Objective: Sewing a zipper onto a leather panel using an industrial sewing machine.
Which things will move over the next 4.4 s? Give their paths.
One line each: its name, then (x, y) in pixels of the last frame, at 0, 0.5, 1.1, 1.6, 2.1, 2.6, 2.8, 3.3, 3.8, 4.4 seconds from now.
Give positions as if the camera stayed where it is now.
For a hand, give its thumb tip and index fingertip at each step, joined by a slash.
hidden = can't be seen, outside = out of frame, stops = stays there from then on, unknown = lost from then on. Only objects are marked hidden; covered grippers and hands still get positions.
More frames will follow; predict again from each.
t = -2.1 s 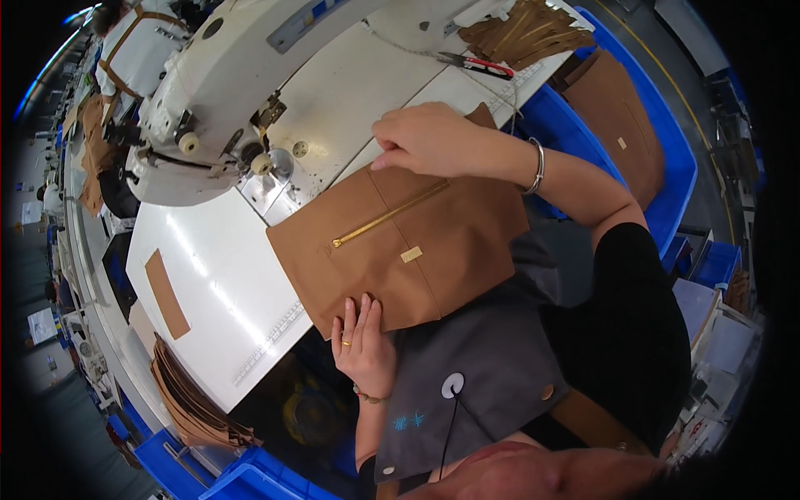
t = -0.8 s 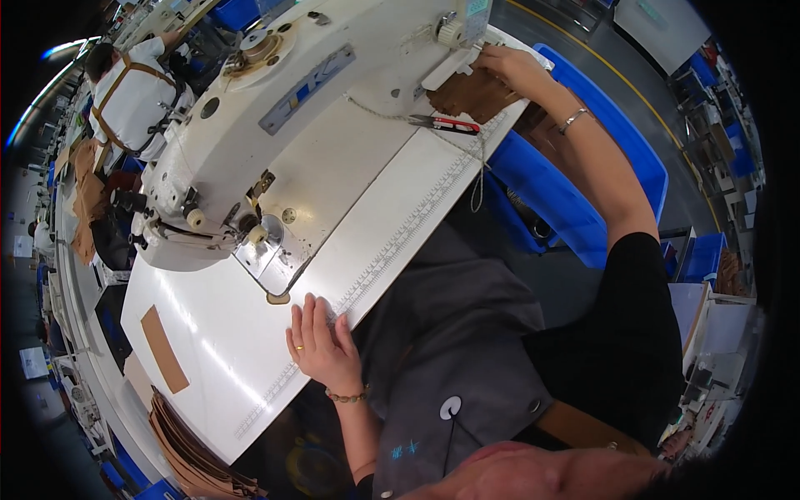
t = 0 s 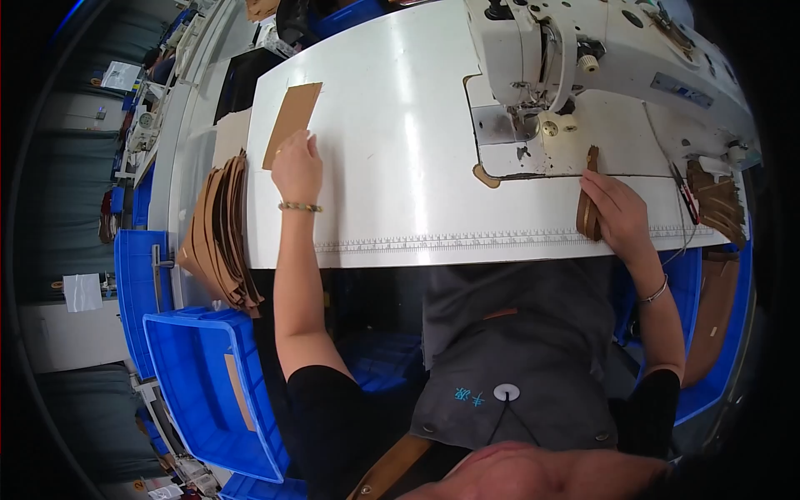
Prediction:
small brown lining piece: (290, 122) (361, 135) (515, 222) (502, 225) (521, 190) (514, 215) (519, 213) (523, 211) stops
brown zipper with gold teeth: (589, 197) (589, 202) (536, 215) (539, 228) (584, 238) (540, 221) (544, 219) (547, 219) (547, 217) (535, 212)
left hand: (314, 141)/(309, 140) (337, 142)/(348, 140) (495, 235)/(507, 236) (485, 249)/(496, 253) (508, 198)/(508, 162) (489, 144)/(476, 122) (503, 127)/(492, 115) (461, 128)/(474, 106) (475, 121)/(478, 112) (487, 228)/(485, 213)
right hand: (599, 201)/(588, 180) (598, 198)/(592, 184) (537, 189)/(522, 177) (534, 206)/(525, 198) (556, 216)/(553, 197) (542, 187)/(525, 178) (543, 186)/(528, 177) (550, 185)/(532, 177) (548, 185)/(534, 176) (533, 187)/(518, 169)

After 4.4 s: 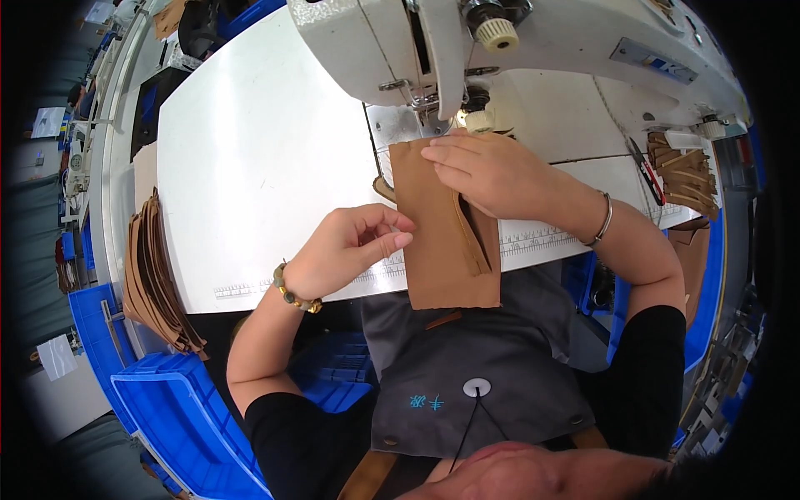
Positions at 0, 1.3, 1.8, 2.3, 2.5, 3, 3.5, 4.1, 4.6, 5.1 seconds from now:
small brown lining piece: (446, 225) (467, 223) (470, 224) (474, 214) (473, 207) (469, 200) (461, 189) (463, 193) (469, 199) (470, 198)
brown zipper with gold teeth: (461, 215) (469, 206) (464, 197) (474, 192) (475, 185) (463, 180) (497, 253) (500, 247) (454, 195) (452, 195)
left hand: (404, 244)/(403, 223) (417, 194)/(429, 159) (426, 194)/(425, 151) (424, 177)/(428, 134) (422, 170)/(425, 127) (415, 195)/(429, 155) (428, 299)/(449, 276) (440, 210)/(429, 147) (443, 215)/(429, 154) (442, 216)/(424, 146)
right hand: (457, 185)/(435, 168) (467, 182)/(449, 165) (458, 168)/(447, 154) (460, 155)/(459, 146) (460, 149)/(461, 142) (459, 145)/(446, 132) (484, 275)/(462, 258) (507, 266)/(487, 251) (459, 202)/(445, 187) (453, 203)/(445, 187)

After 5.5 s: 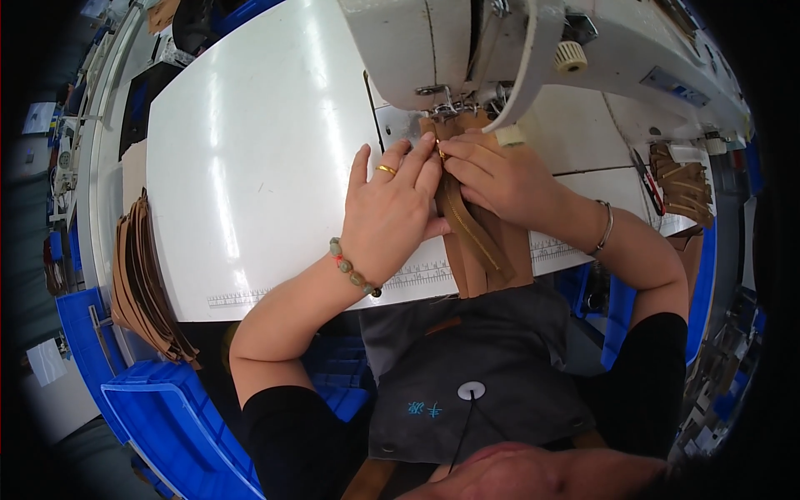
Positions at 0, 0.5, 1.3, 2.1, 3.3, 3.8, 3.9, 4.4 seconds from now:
small brown lining piece: (484, 210) (482, 211) (483, 218) (487, 214) (488, 193) (489, 191) (488, 194) (483, 200)
left hand: (435, 222)/(435, 153) (442, 224)/(434, 151) (448, 227)/(432, 149) (454, 214)/(438, 137) (441, 258)/(461, 231) (448, 265)/(465, 231) (450, 269)/(466, 232) (466, 288)/(468, 250)
right hand: (467, 191)/(445, 160) (466, 196)/(449, 152) (469, 202)/(450, 149) (472, 191)/(459, 145) (482, 292)/(467, 278) (478, 297)/(475, 281) (486, 281)/(489, 263) (456, 210)/(437, 150)

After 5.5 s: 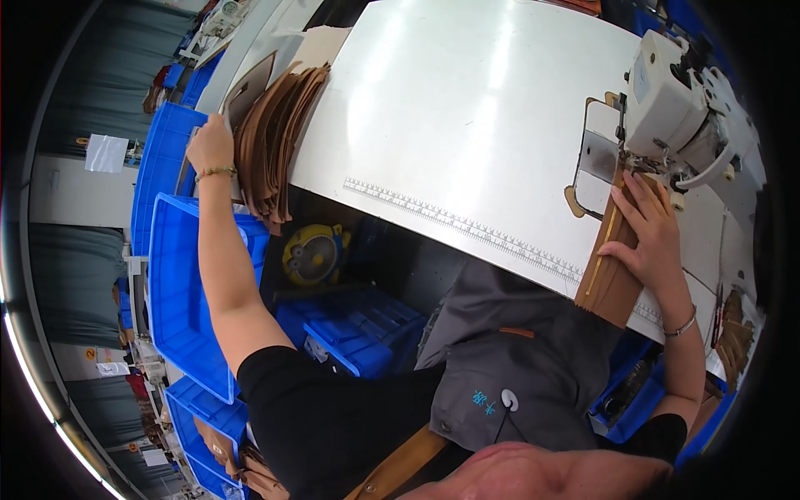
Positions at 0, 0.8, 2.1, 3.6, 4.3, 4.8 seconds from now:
small brown lining piece: (621, 250) (615, 280) (628, 299) stops
brown zipper with gold teeth: (605, 240) hidden (587, 274) (589, 242) stops
brown leather panel with slot: (248, 92) (552, 243) (561, 276) (570, 238) stops
left hand: (222, 119)/(217, 129) (558, 305)/(594, 275) (587, 210)/(613, 183) (588, 212)/(605, 176) (590, 203)/(610, 178) (588, 206)/(606, 180)
right hand: (601, 250)/(617, 186) (599, 235)/(609, 192) (604, 235)/(612, 206) (611, 241)/(608, 202) (614, 241)/(613, 206) (615, 239)/(614, 204)

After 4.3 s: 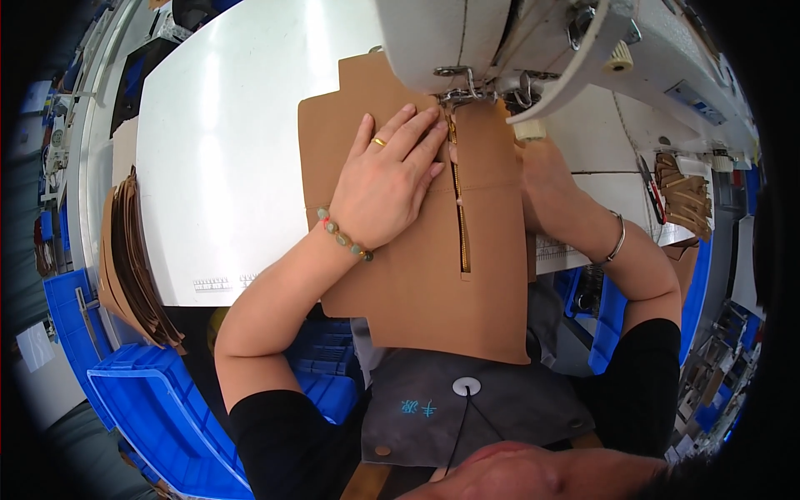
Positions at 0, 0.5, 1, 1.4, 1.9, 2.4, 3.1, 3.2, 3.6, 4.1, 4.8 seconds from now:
small brown lining piece: (531, 244) (528, 243) (528, 220) (530, 240) (532, 240) (538, 240) (532, 211) (533, 212) (532, 215) (535, 219) (535, 233)
left hand: (432, 164)/(443, 123) (431, 168)/(439, 128) (439, 171)/(441, 126) (445, 178)/(441, 128) unknown
right hand: (485, 185)/(463, 150) (485, 182)/(464, 147) (511, 139)/(516, 132) (463, 175)/(464, 129) (464, 171)/(462, 129) (467, 168)/(465, 126) (513, 94)/(514, 76) (532, 79)/(529, 69) (518, 90)/(514, 80) (465, 129)/(490, 126) (463, 167)/(463, 138)

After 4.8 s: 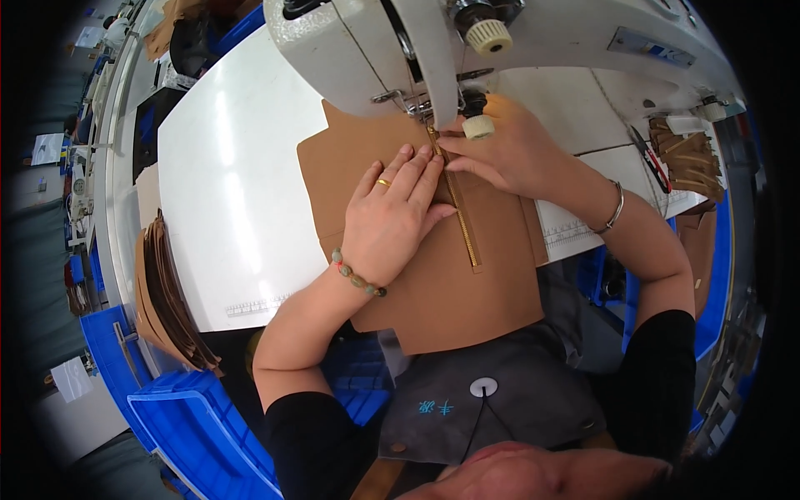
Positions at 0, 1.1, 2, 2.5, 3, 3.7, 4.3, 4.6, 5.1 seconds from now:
small brown lining piece: (535, 225) (533, 215) (507, 147) (513, 185) (512, 184) (525, 180) (524, 184) (525, 186) (521, 176)
brown zipper with gold teeth: (456, 197) (452, 183) (445, 175) (444, 168) (451, 179) stops
brown leather panel with slot: (426, 216) (423, 204) (418, 198) (407, 197) (409, 201) (422, 197) stops
left hand: (444, 208)/(439, 159) (443, 195)/(431, 137) (465, 311)/(463, 241) (416, 236)/(413, 245) (406, 247)/(412, 235) (437, 286)/(461, 248) (428, 287)/(463, 248) (458, 303)/(462, 251) (458, 277)/(458, 251)
right hand: (454, 173)/(450, 145) (451, 164)/(453, 136) (511, 226)/(511, 211) (478, 261)/(476, 248) (481, 256)/(480, 246) (483, 276)/(476, 261) (483, 284)/(476, 268) (536, 271)/(537, 263) (481, 276)/(474, 248)

